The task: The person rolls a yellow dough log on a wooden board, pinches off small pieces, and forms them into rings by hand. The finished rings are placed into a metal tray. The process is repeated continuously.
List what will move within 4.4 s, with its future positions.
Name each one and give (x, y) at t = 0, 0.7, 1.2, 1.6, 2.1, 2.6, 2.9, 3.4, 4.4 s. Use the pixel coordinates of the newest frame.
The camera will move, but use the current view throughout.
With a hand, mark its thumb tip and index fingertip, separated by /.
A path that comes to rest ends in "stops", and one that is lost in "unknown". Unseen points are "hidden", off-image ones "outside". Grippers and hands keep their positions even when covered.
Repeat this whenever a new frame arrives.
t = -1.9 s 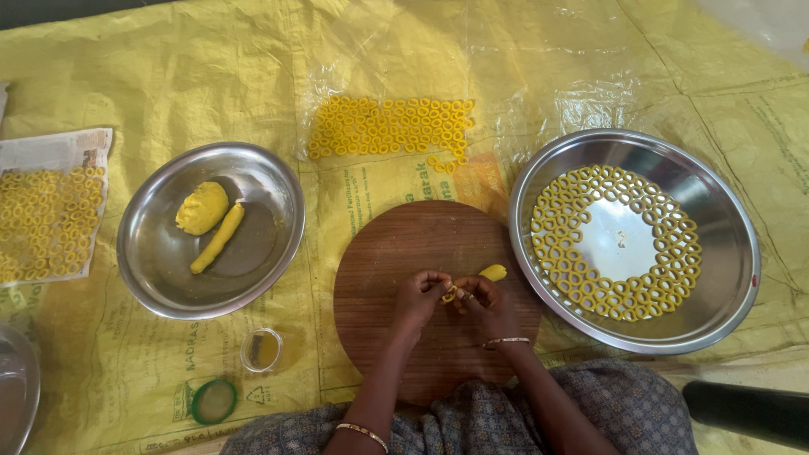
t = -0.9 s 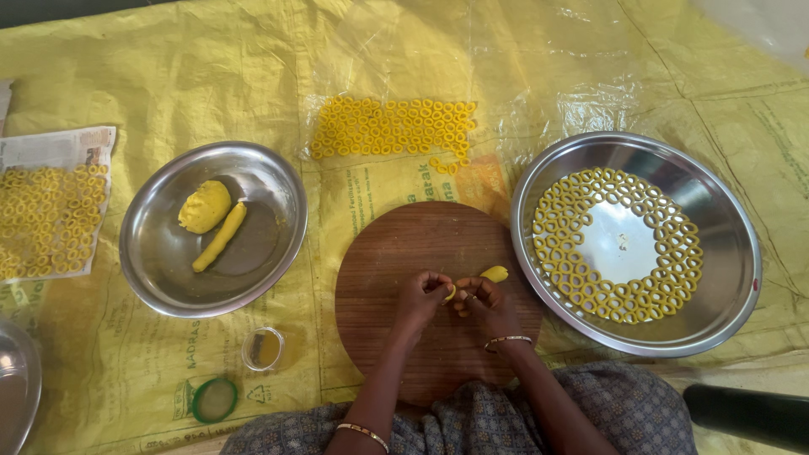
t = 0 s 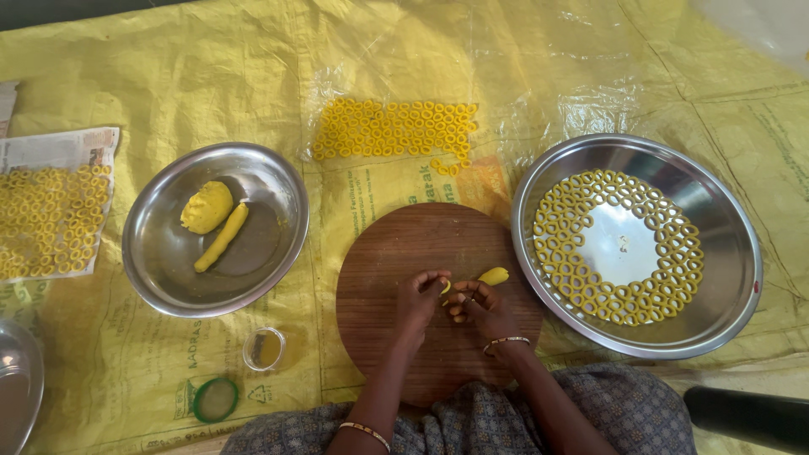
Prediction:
yellow dough ring: (446, 287) (449, 291) (459, 291) (464, 290) (463, 292) (486, 284) (557, 231) (604, 203) (599, 210)
right hand: (460, 296)/(455, 287) (456, 297)/(452, 292) (466, 291)/(461, 290) (472, 290)/(466, 290) (471, 290)/(464, 288) (486, 290)/(492, 271) (558, 237)/(557, 225) (603, 208)/(607, 206) (601, 215)/(603, 213)

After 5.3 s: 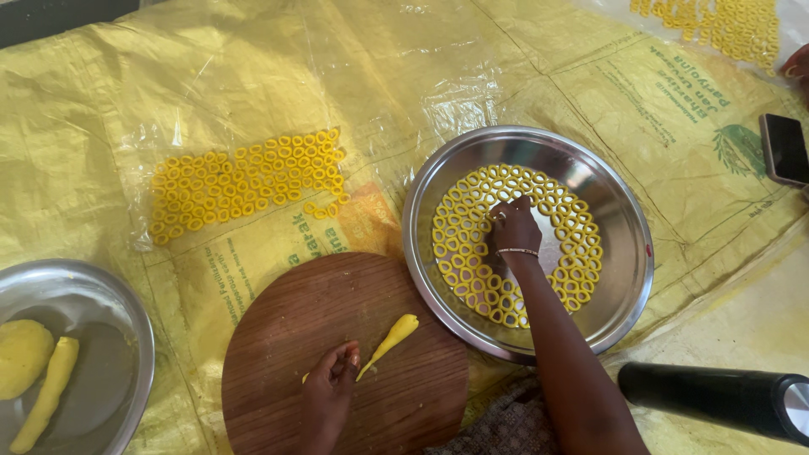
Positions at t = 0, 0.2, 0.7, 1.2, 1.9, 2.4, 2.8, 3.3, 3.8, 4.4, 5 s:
yellow dough ring: (306, 378) (306, 378) (306, 378) hidden hidden (336, 316) (521, 207) (504, 210) (500, 209) stops
left hand: (355, 357)/(355, 346) (356, 357)/(355, 346) (357, 357)/(356, 346) (328, 352)/(326, 340) (295, 349)/(298, 339) (292, 357)/(293, 346) (299, 360)/(300, 349) (303, 358)/(304, 347) stops
right hand: (496, 222)/(494, 216) (496, 222)/(494, 216) (500, 221)/(494, 216) (471, 238)/(458, 226) (323, 383)/(309, 363) (350, 319)/(341, 302) (525, 206)/(525, 199) (511, 206)/(511, 203) (510, 208)/(510, 201) stops

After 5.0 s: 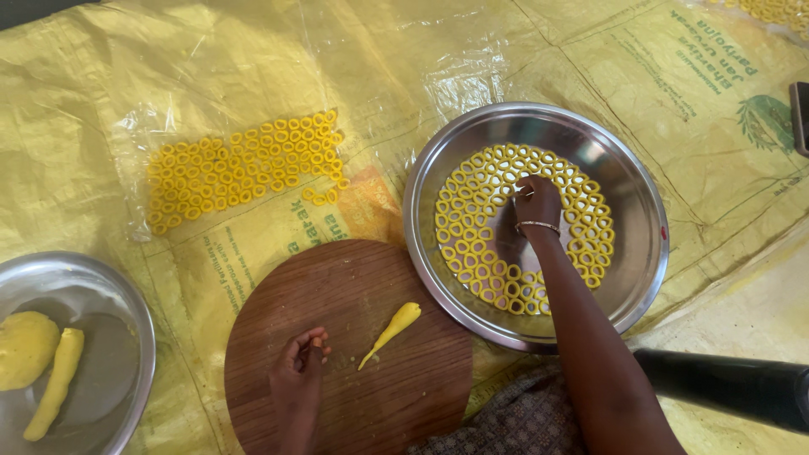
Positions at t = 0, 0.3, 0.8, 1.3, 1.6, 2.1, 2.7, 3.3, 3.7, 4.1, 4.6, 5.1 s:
tapered yellow dough log: (397, 325) (397, 325) (394, 368) (416, 377) (406, 397) (361, 394) (348, 364) (334, 331) (355, 388) (330, 398) (330, 390) (330, 370)
left hand: (317, 341)/(319, 332) (326, 335)/(327, 326) outside/(469, 444) (483, 443)/(456, 440) (462, 450)/(448, 441) (290, 426)/(301, 404) (228, 368)/(242, 350) (250, 360)/(258, 344) (268, 354)/(270, 346) (264, 354)/(268, 345) (263, 356)/(266, 346) (268, 358)/(273, 352)
right hand: (522, 194)/(520, 185) (514, 193)/(511, 187) (426, 346)/(406, 324) (447, 341)/(424, 331) (438, 360)/(414, 342) (387, 387)/(382, 350) (330, 305)/(329, 263) (308, 296)/(294, 259) (356, 409)/(341, 370) (377, 368)/(364, 345) (346, 423)/(323, 383) (320, 402)/(306, 360)

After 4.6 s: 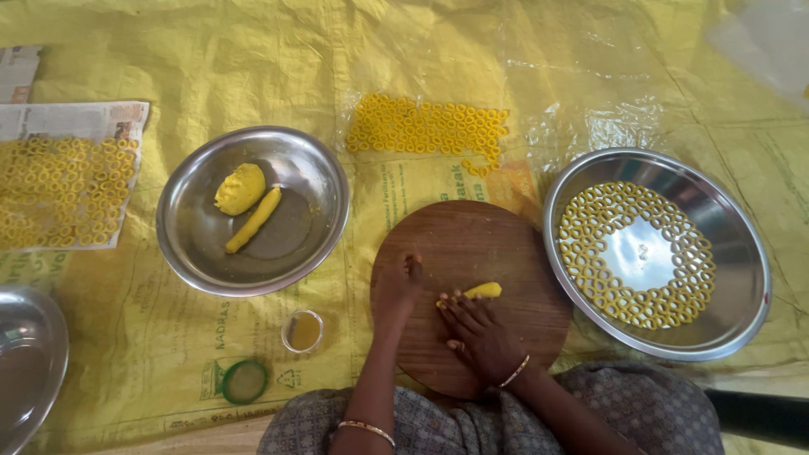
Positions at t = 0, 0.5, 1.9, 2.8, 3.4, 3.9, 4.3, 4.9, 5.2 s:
right hand: (451, 344)/(445, 304) (433, 322)/(432, 286) (433, 349)/(432, 306) (431, 321)/(430, 283) (437, 322)/(436, 285) (435, 316)/(435, 279) (437, 320)/(436, 284) (437, 313)/(437, 276) (450, 343)/(449, 302)

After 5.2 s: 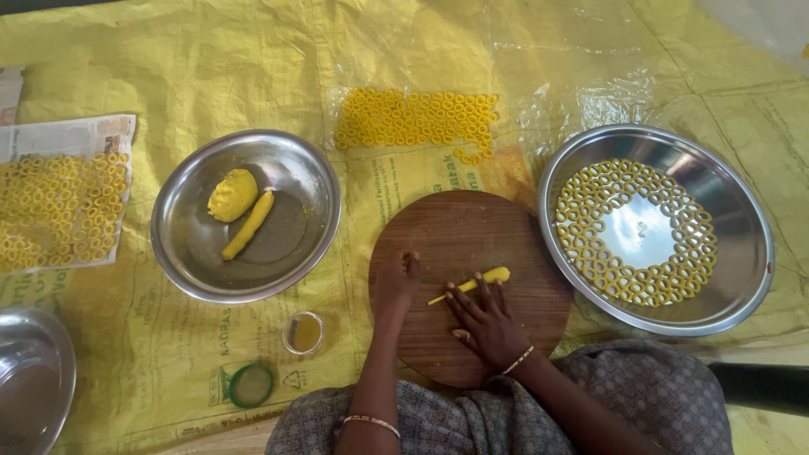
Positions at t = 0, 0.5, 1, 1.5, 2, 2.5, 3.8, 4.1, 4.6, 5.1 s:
tapered yellow dough log: (478, 282) (479, 282) (479, 274) (477, 270) (475, 267) (474, 264) (484, 272) (486, 270) (488, 276) (493, 281)
right hand: (450, 332)/(446, 292) (451, 332)/(448, 290) (450, 319)/(447, 279) (447, 302)/(444, 264) (449, 294)/(446, 259) (446, 288)/(446, 251) (463, 305)/(463, 265) (462, 303)/(463, 262) (471, 316)/(471, 276) (478, 326)/(480, 283)

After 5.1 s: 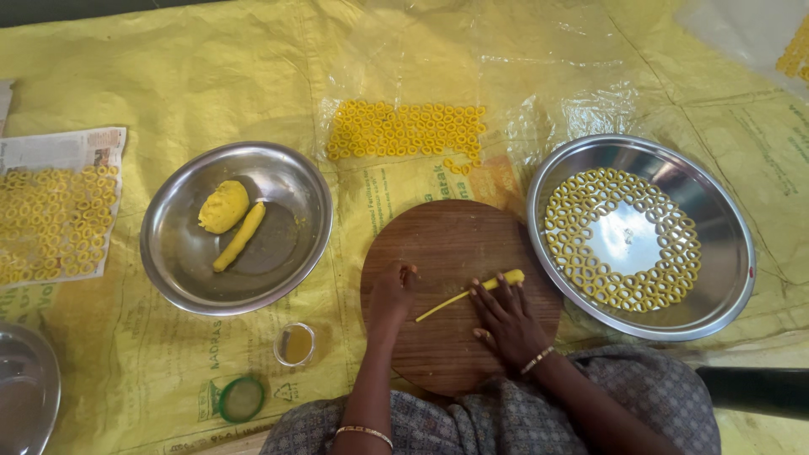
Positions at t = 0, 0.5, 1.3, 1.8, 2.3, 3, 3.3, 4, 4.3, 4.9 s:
tapered yellow dough log: (487, 286) (490, 287) (487, 271) (490, 274) (492, 280) (490, 264) (490, 264) (492, 265) (493, 265) (501, 264)
left hand: (414, 270)/(412, 275) (415, 272)/(412, 273) (413, 275)/(411, 274) (414, 276)/(410, 280) (415, 277)/(414, 277) (420, 302)/(420, 282) (446, 287)/(439, 286) (446, 286)/(443, 288) stops
right hand: (472, 331)/(473, 288) (471, 332)/(474, 288) (464, 298)/(470, 256) (465, 309)/(475, 266) (478, 324)/(485, 280) (485, 295)/(477, 276) (456, 306)/(453, 288) (463, 301)/(455, 294) (467, 293)/(466, 282) (458, 292)/(455, 284)

